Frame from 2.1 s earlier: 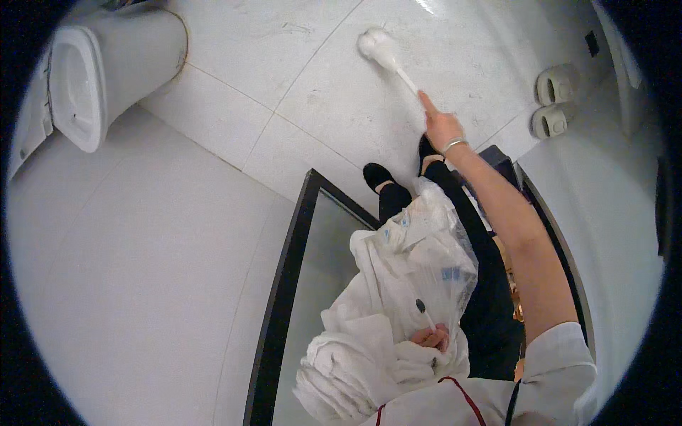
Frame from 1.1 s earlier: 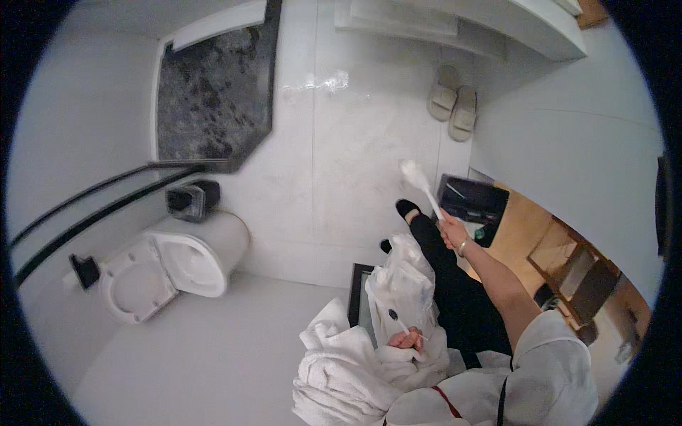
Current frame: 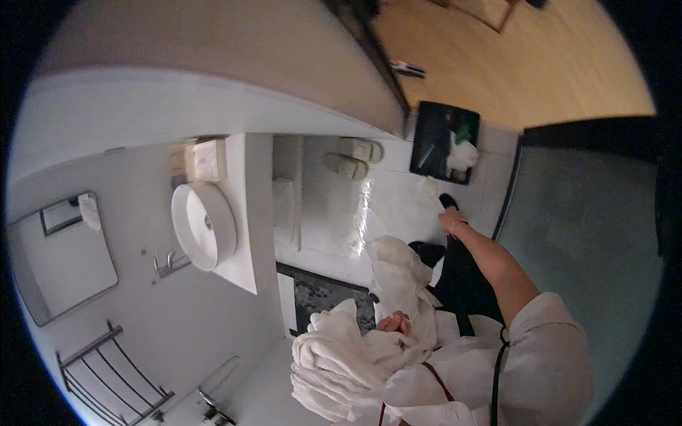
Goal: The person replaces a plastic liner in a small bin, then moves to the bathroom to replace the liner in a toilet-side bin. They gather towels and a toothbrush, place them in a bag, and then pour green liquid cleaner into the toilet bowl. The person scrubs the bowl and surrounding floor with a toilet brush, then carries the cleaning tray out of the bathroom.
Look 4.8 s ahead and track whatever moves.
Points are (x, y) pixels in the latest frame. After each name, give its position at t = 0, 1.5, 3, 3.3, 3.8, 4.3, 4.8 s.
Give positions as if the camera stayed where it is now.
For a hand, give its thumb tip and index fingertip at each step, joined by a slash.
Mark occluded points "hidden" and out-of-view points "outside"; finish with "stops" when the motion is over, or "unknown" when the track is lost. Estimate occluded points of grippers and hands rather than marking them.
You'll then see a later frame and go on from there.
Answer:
white toilet brush: (435, 196) (425, 183) hidden hidden (502, 89) (522, 103) (555, 148)
black cleaning tray with supplies: (445, 143) (437, 153) (457, 17) (503, 45) (514, 55) (536, 74) (572, 122)
bundle of white towels: (346, 362) (331, 314) (360, 238) (346, 200) (298, 132) (355, 14) outside
clear plastic trash bag: (400, 272) (396, 232) hidden (400, 87) (396, 54) outside outside
white toothbrush: hidden hidden hidden hidden (343, 71) outside outside
left hand: (395, 318)/(402, 330) (396, 268)/(401, 281) (329, 165)/(349, 167) (342, 132)/(360, 138) (366, 69)/(379, 83) outside/(423, 12) outside
right hand: (439, 217)/(444, 222) (455, 147)/(456, 153) (419, 25)/(423, 27) (506, 25)/(508, 25) (532, 53)/(532, 66) (558, 83)/(557, 92) (587, 141)/(589, 139)

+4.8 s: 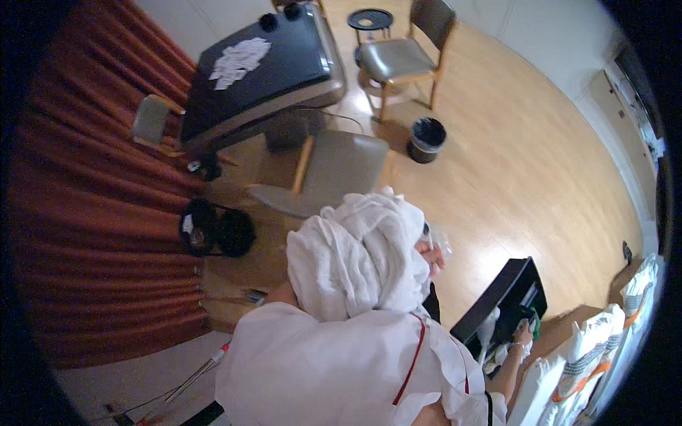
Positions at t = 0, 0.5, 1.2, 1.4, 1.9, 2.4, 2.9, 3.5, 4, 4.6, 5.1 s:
white toilet brush: (486, 341) (530, 281) (558, 152) (555, 128) (544, 97) (530, 60) (482, 14) outside outside outside (287, 15)
black cleaning tray with supplies: (505, 314) (550, 231) (563, 110) (555, 90) (543, 68) (523, 40) outside outside outside outside (274, 16)
bundle of white towels: (357, 256) (443, 170) (486, 83) (491, 77) (487, 78) (520, 75) (453, 9) outside outside outside outside
clear plastic trash bag: (437, 243) (502, 173) (497, 89) (505, 84) (495, 87) (493, 61) (454, 17) outside outside outside (279, 12)
white toothbrush: (400, 238) (481, 147) (497, 69) (496, 64) (482, 62) (501, 55) (448, 4) outside outside outside outside
left hand: (439, 243)/(441, 256) (492, 148)/(495, 161) (499, 66)/(503, 74) (500, 62)/(504, 70) (492, 64)/(493, 72) (505, 52)/(505, 59) (452, 3)/(455, 8) outside outside outside outside
right hand: (522, 324)/(526, 319) (563, 250)/(558, 264) (568, 126)/(565, 137) (559, 102)/(559, 113) (544, 74)/(547, 83) (520, 41)/(522, 48) outside/(474, 6) outside outside outside (275, 15)/(278, 16)

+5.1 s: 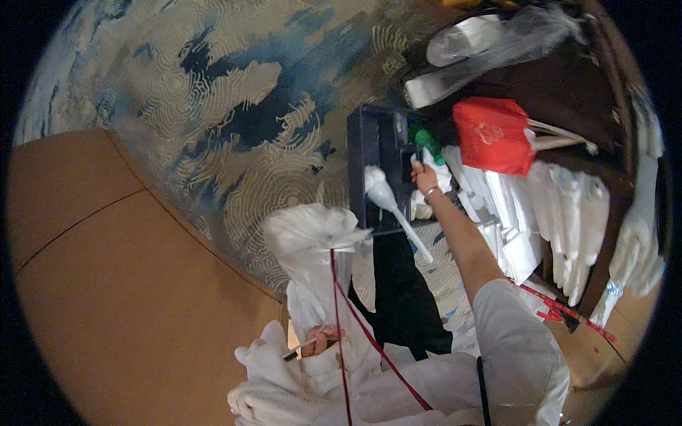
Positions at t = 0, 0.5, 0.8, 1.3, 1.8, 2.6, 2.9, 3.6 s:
white toilet brush: (392, 208) (401, 114) (411, 98) (411, 91) (411, 91) hidden hidden hidden
black cleaning tray with supplies: (394, 170) (415, 108) (421, 92) (449, 72) (449, 72) hidden hidden hidden
bundle of white towels: (293, 378) (332, 326) (345, 327) (291, 371) (435, 348) (550, 320) (563, 322) (539, 357)
clear plastic trash bag: (311, 256) (350, 212) (378, 186) (369, 229) (479, 284) (588, 298) (586, 289) (586, 289)
white toothbrush: (306, 345) (340, 313) (353, 300) (358, 302) (488, 294) (549, 311) (555, 317) (546, 313)
left hand: (330, 325)/(338, 322) (361, 289)/(367, 289) (371, 279)/(376, 280) (374, 298)/(385, 295) (498, 299)/(482, 294) (549, 318)/(536, 320) (560, 322)/(553, 313) (545, 335)/(532, 333)
right hand: (415, 161)/(413, 170) (435, 92)/(437, 100) (429, 98)/(432, 100) (388, 276)/(372, 257) (495, 319)/(497, 312) (594, 326)/(593, 330) (551, 327)/(546, 320) (542, 320)/(541, 318)

